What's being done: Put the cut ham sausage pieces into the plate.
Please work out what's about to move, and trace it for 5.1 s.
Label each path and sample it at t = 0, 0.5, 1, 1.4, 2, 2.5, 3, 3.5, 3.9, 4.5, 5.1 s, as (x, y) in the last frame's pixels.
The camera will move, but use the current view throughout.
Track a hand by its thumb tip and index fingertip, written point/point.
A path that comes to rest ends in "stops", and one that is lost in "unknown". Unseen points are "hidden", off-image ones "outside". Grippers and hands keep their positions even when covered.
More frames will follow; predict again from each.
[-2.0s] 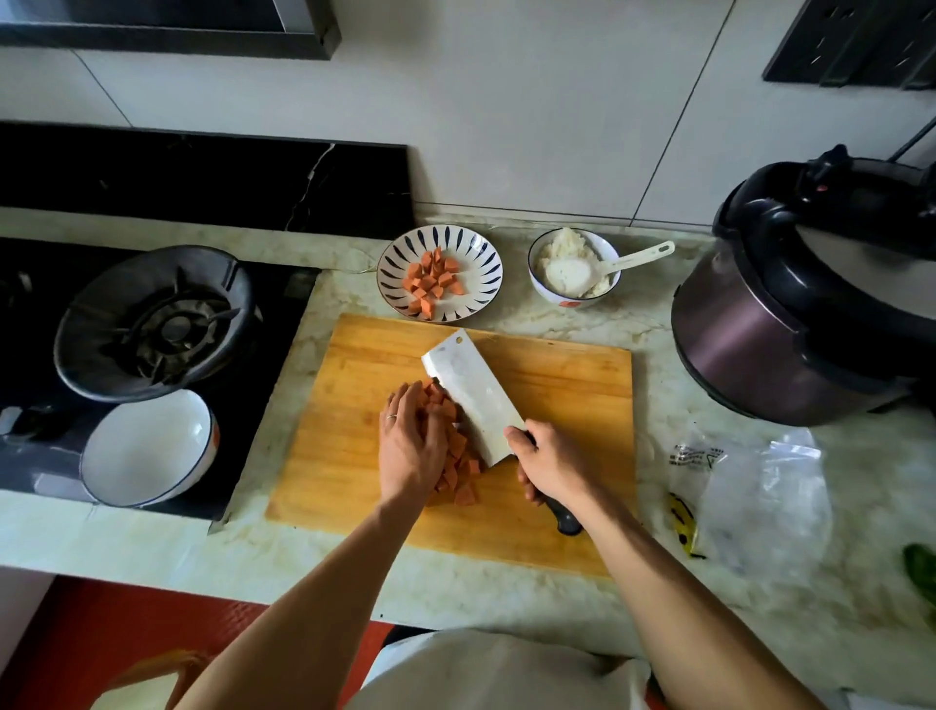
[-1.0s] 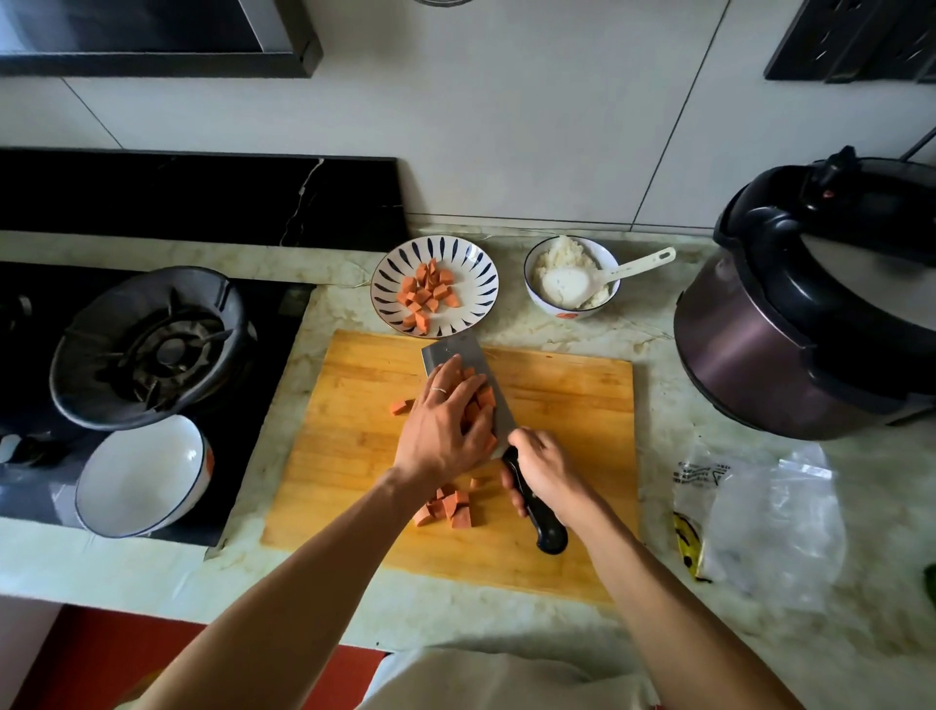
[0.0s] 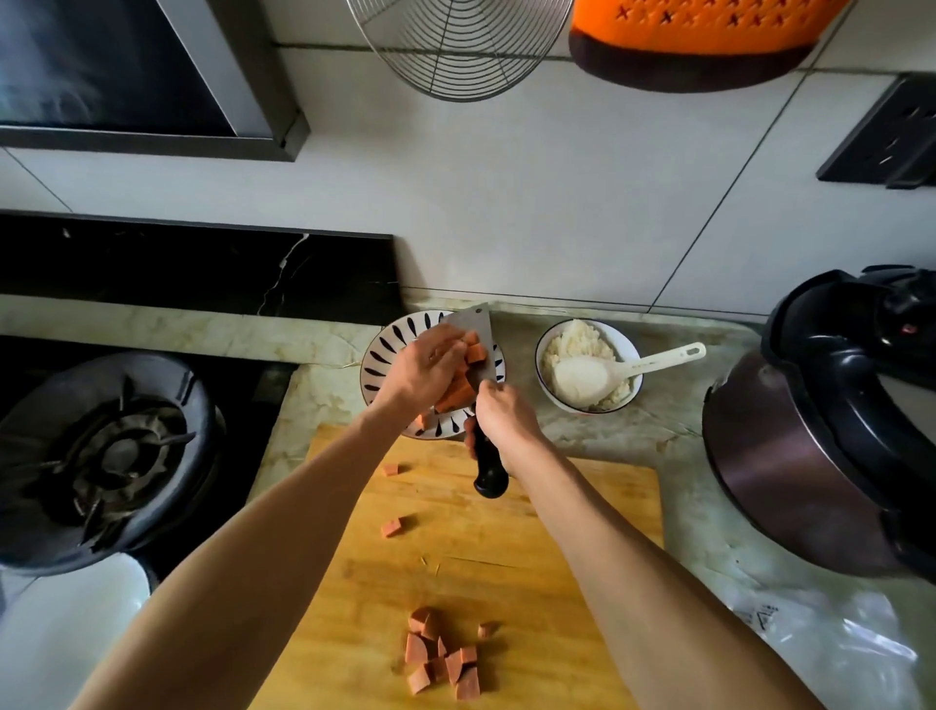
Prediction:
cleaver with black handle: (481, 363) (478, 373) (490, 378) (501, 385) (503, 403) (556, 445) (618, 578) (613, 614) (539, 670) (509, 699) (483, 648)
white plate with dark blue stripes: (431, 373) (431, 373) (431, 373) (431, 373) (425, 372) (453, 452) (569, 556) (576, 542) stops
bunch of diced ham sausage: (458, 378) (442, 381) (441, 386) (441, 386) (417, 384) (442, 476) (546, 588) (556, 564) stops
left hand: (463, 344)/(470, 338) (454, 373)/(463, 353) (443, 382)/(455, 342) (436, 393)/(439, 365) (365, 393)/(372, 387) (380, 463)/(386, 456) (490, 533)/(495, 514) (470, 518)/(474, 506) (425, 655)/(432, 629) outside/(455, 667) (401, 621)/(404, 599)
right hand: (488, 385)/(470, 413) (494, 388)/(481, 408) (508, 395)/(499, 414) (521, 404)/(509, 423) (523, 422)/(510, 433) (580, 476)/(564, 497) (651, 615)/(631, 641) (645, 662)/(625, 687) outside outside outside

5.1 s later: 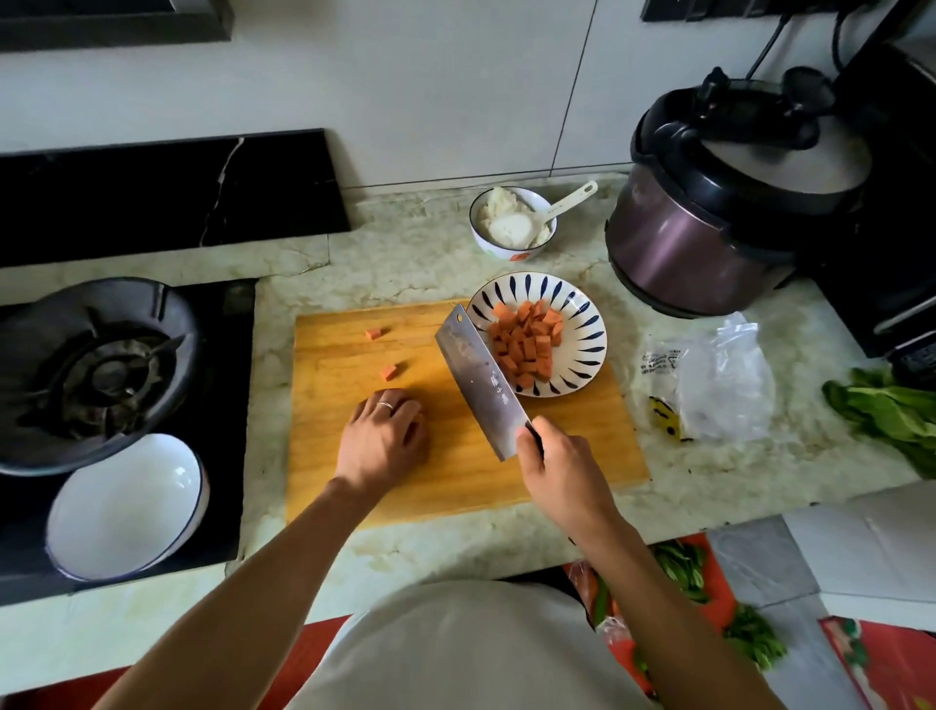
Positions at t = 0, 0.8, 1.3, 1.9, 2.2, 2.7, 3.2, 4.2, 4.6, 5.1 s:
cleaver with black handle: (488, 395) (440, 338) (466, 395) (437, 438) (430, 440) (486, 382) (585, 359) (624, 331) (601, 330) (550, 361)
white plate with dark blue stripes: (535, 334) (535, 334) (535, 334) (535, 334) (535, 334) (535, 334) (535, 334) (532, 335) (490, 335) (447, 337)
bunch of diced ham sausage: (525, 343) (525, 343) (525, 343) (525, 343) (525, 343) (525, 343) (525, 342) (524, 342) (478, 344) (439, 346)
bunch of diced ham sausage: hidden (408, 439) (398, 422) (419, 429) (405, 425) (465, 357) (553, 326) hidden hidden hidden
left hand: (419, 425)/(416, 417) (423, 388)/(410, 362) (409, 411)/(392, 392) (396, 403)/(406, 393) (376, 395)/(402, 400) (484, 358)/(467, 327) (568, 323)/(555, 319) (476, 345)/(478, 342) (427, 357)/(437, 356) (390, 373)/(401, 368)
right hand: (520, 427)/(537, 452) (467, 350)/(480, 354) (496, 412)/(505, 438) (457, 465)/(453, 483) (457, 452)/(453, 477) (509, 391)/(504, 418) (608, 375)/(601, 400) (636, 359)/(630, 387) (616, 360)/(602, 380) (571, 377)/(556, 394)

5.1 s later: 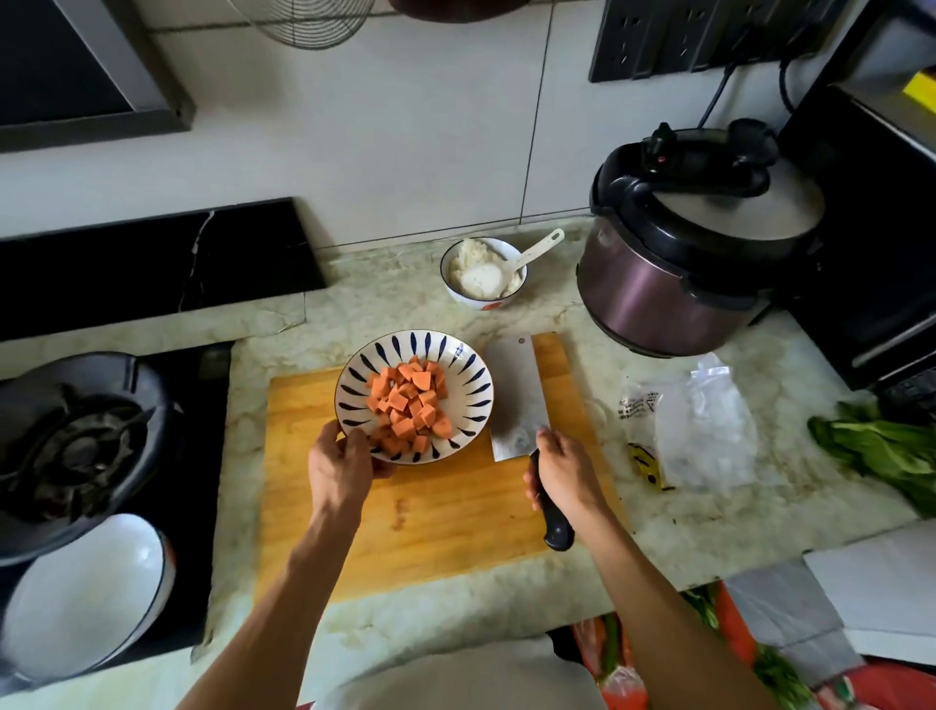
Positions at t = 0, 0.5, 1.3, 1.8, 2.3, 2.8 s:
white plate with dark blue stripes: (414, 397) (410, 415) (368, 412) (349, 329) (370, 302) (371, 305)
bunch of diced ham sausage: (408, 405) (407, 424) (365, 419) (357, 333) (376, 307) (374, 308)
left hand: (357, 437)/(369, 431) (349, 441)/(364, 443) (302, 447)/(320, 446) (306, 369)/(317, 361) (324, 327)/(329, 318) (328, 341)/(322, 336)
right hand: (543, 431)/(529, 448) (430, 422)/(432, 388) (379, 413)/(375, 379) (427, 332)/(420, 325) (442, 356)/(431, 357) (448, 384)/(440, 385)

